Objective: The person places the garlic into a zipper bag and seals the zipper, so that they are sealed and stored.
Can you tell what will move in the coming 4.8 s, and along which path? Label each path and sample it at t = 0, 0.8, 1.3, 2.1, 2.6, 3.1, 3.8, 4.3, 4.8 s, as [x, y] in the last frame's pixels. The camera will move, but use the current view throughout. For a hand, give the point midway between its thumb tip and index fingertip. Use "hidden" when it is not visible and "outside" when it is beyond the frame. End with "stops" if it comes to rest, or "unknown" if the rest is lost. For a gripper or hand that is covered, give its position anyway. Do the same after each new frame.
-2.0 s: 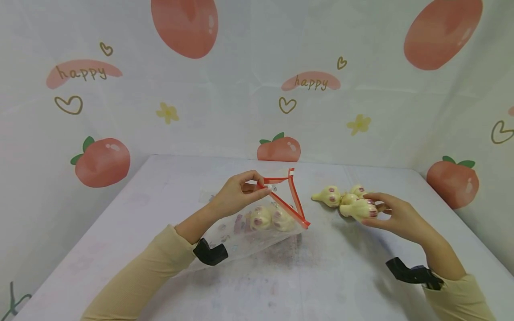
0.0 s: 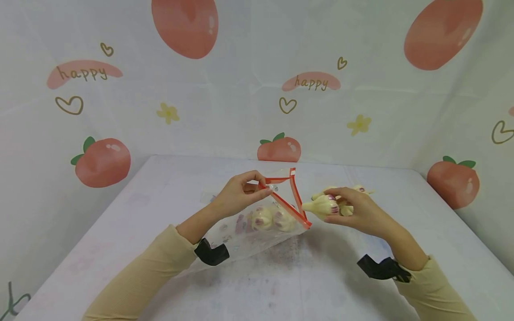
clear zipper bag with red seal: [263, 223] [264, 223] [266, 223] [272, 223] [272, 220] [271, 219] [268, 217] [265, 215] [264, 212]
garlic bulb: [324, 207] [313, 211] [304, 212] [290, 217] [279, 214] stops
left hand: [266, 192] [270, 194] [272, 194] [277, 191] [277, 188] [274, 188] [269, 187] [266, 185] [260, 181]
right hand: [323, 209] [311, 213] [303, 213] [291, 219] [290, 217] [306, 207] [329, 200] [346, 197] [352, 200]

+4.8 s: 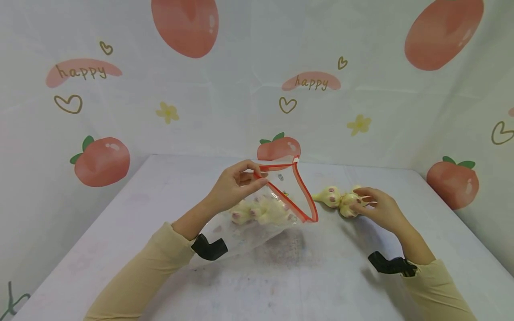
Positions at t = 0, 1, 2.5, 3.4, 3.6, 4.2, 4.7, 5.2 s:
garlic bulb: [349, 205] [350, 205] [349, 204] [346, 195] [345, 194] [338, 190] [328, 187] [315, 190]
right hand: [352, 200] [351, 204] [350, 205] [347, 195] [346, 194] [338, 190] [330, 189] [319, 193]

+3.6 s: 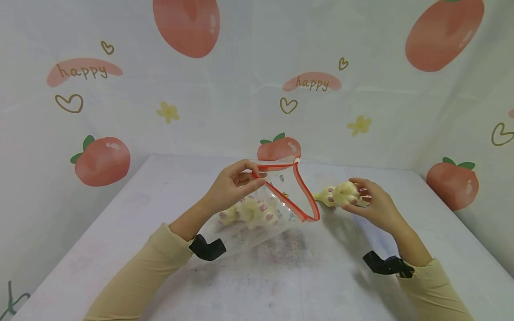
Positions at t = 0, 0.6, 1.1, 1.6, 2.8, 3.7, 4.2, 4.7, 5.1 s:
garlic bulb: [346, 194] [339, 191] [329, 188] [317, 191] [303, 198] [269, 215] stops
right hand: [346, 194] [338, 190] [331, 189] [320, 193] [303, 201] [302, 206] [320, 197] [341, 190] [358, 185]

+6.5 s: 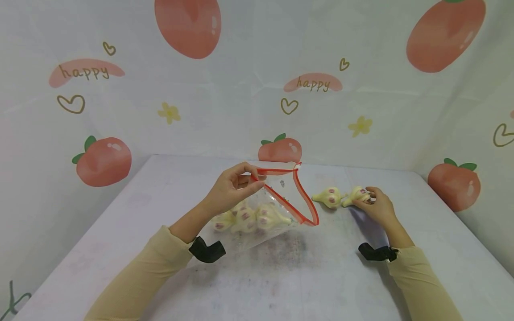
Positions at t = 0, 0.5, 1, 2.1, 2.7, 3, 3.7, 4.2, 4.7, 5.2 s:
garlic bulb: [359, 197] [359, 197] [363, 190] [357, 180] [350, 176] [346, 176] [338, 176] [327, 180] [314, 187] [301, 195]
right hand: [361, 195] [361, 196] [365, 191] [361, 181] [352, 178] [349, 178] [340, 179] [329, 183] [317, 191] [303, 199]

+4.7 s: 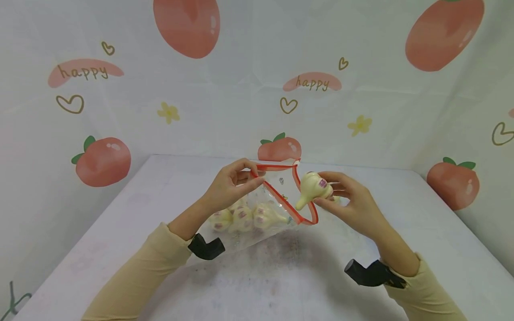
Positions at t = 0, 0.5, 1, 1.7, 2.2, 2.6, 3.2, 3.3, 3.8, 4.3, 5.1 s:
garlic bulb: [313, 186] [300, 194] [295, 198] [291, 202] [281, 216] stops
right hand: [316, 190] [302, 198] [297, 201] [294, 203] [297, 203] [309, 197] [323, 190] [326, 189] [336, 188] [337, 191] [332, 195]

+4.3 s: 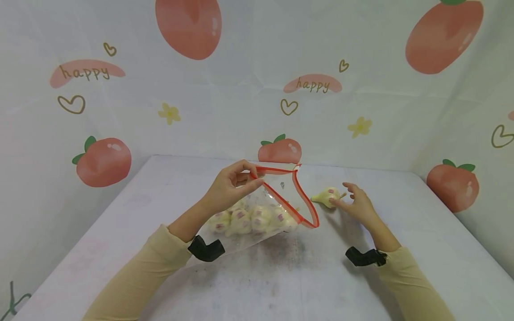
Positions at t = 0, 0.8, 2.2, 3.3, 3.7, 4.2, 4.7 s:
garlic bulb: [329, 198] [331, 198] [333, 195] [337, 189] [338, 187] [339, 183] [339, 179]
right hand: [337, 193] [332, 196] [334, 194] [339, 188] [340, 186] [341, 182] [341, 180]

